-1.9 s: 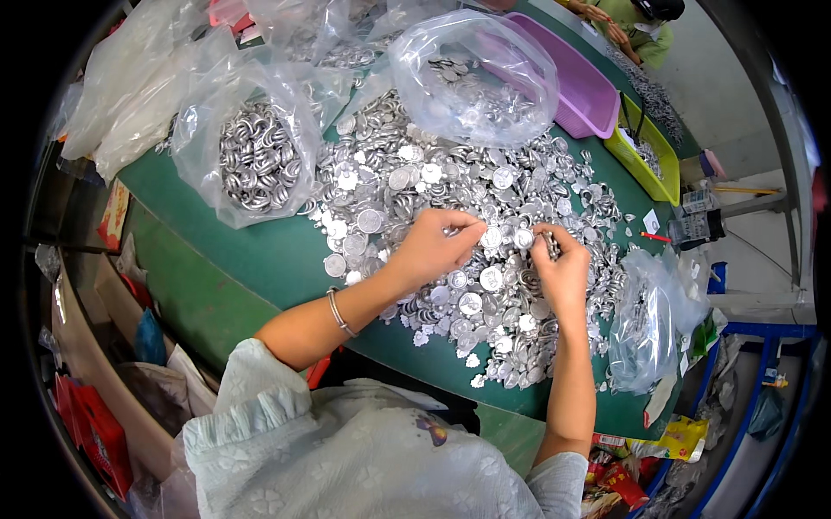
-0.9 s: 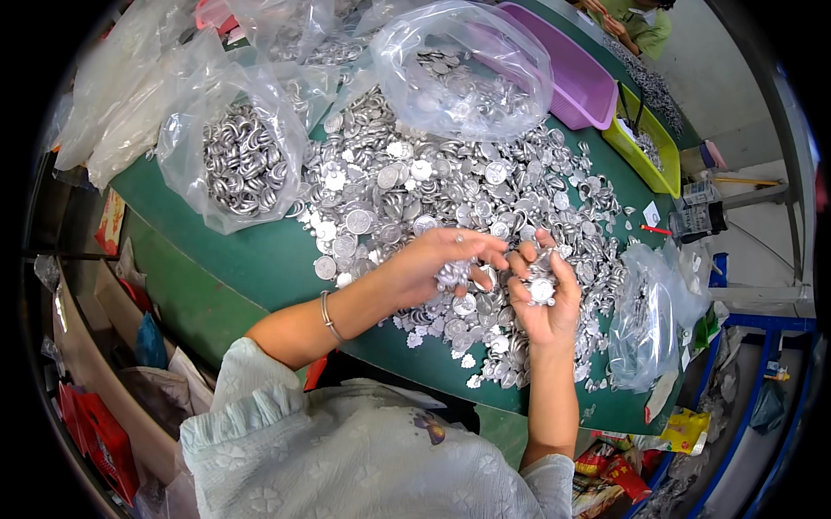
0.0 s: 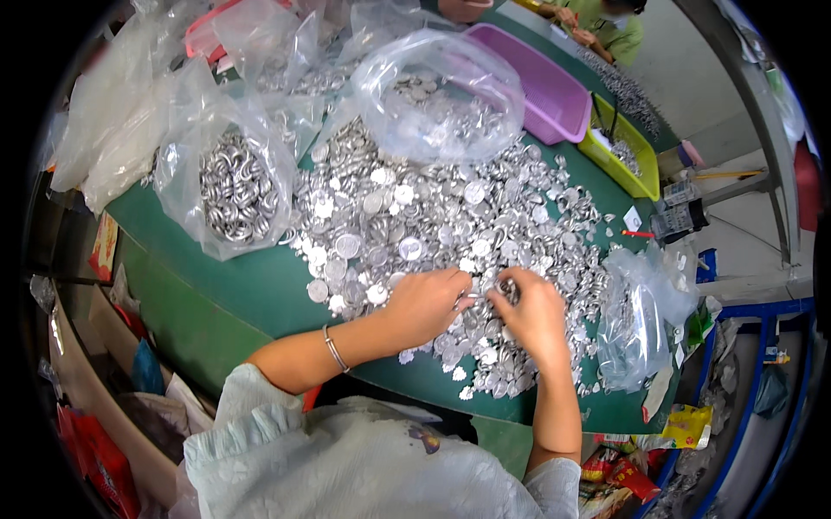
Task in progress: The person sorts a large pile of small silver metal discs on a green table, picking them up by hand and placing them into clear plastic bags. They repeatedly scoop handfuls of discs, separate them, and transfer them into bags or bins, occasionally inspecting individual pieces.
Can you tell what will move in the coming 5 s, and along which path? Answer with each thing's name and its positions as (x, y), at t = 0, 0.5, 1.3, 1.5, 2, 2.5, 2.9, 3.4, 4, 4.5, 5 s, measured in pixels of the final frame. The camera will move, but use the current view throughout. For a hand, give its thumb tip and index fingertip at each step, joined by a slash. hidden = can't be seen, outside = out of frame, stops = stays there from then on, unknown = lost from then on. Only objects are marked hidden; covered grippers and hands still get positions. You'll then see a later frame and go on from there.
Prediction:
round embossed silver disc: (471, 287) (474, 276) (476, 275) (478, 277) (477, 275) (466, 270) (469, 276) (473, 277) (480, 293) stops
handful of small silver metal pieces: (508, 291) (496, 286) (495, 287) (497, 290) (500, 291) (498, 291) (528, 290) (523, 291) (512, 299) stops
left hand: (471, 304)/(463, 291) (472, 272)/(467, 278) (469, 273)/(469, 278) (470, 276)/(470, 278) (468, 278)/(480, 272) (466, 268)/(485, 262) (468, 282)/(489, 262) (472, 286)/(481, 289) (478, 304)/(475, 317) stops
right hand: (496, 293)/(507, 277) (491, 298)/(502, 278) (492, 298)/(501, 282) (494, 300)/(504, 284) (492, 301)/(503, 281) (491, 297)/(501, 282) (518, 273)/(514, 272) (498, 287)/(500, 273) (483, 300)/(486, 279) (481, 300)/(483, 282) (483, 297)/(487, 295)

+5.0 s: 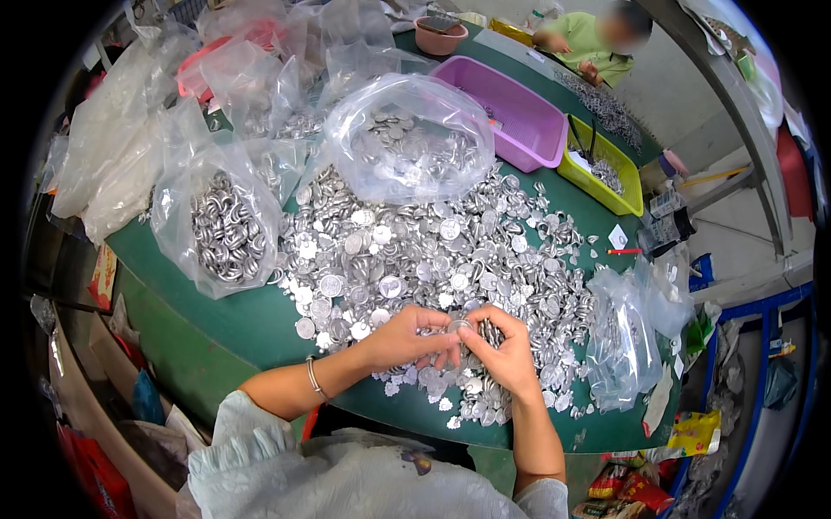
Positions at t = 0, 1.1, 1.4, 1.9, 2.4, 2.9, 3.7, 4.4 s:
round embossed silver disc: (460, 328) (477, 343) (487, 359) (487, 326) (476, 307) (471, 330) (467, 331) (481, 325)
handful of small silver metal pieces: (490, 333) (508, 345) (511, 365) (514, 334) (504, 320) (493, 345) (492, 350) (507, 333)
left hand: (457, 338)/(457, 353) (473, 339)/(480, 356) (484, 358)/(488, 373) (481, 310)/(489, 332) (473, 296)/(485, 319) (465, 323)/(468, 348) (461, 323)/(463, 348) (470, 329)/(475, 334)
right hand: (462, 329)/(467, 326) (483, 339)/(484, 338) (495, 354)/(493, 351) (493, 322)/(489, 317) (486, 306)/(485, 296) (475, 331)/(481, 323) (472, 337)/(476, 326) (489, 316)/(485, 315)

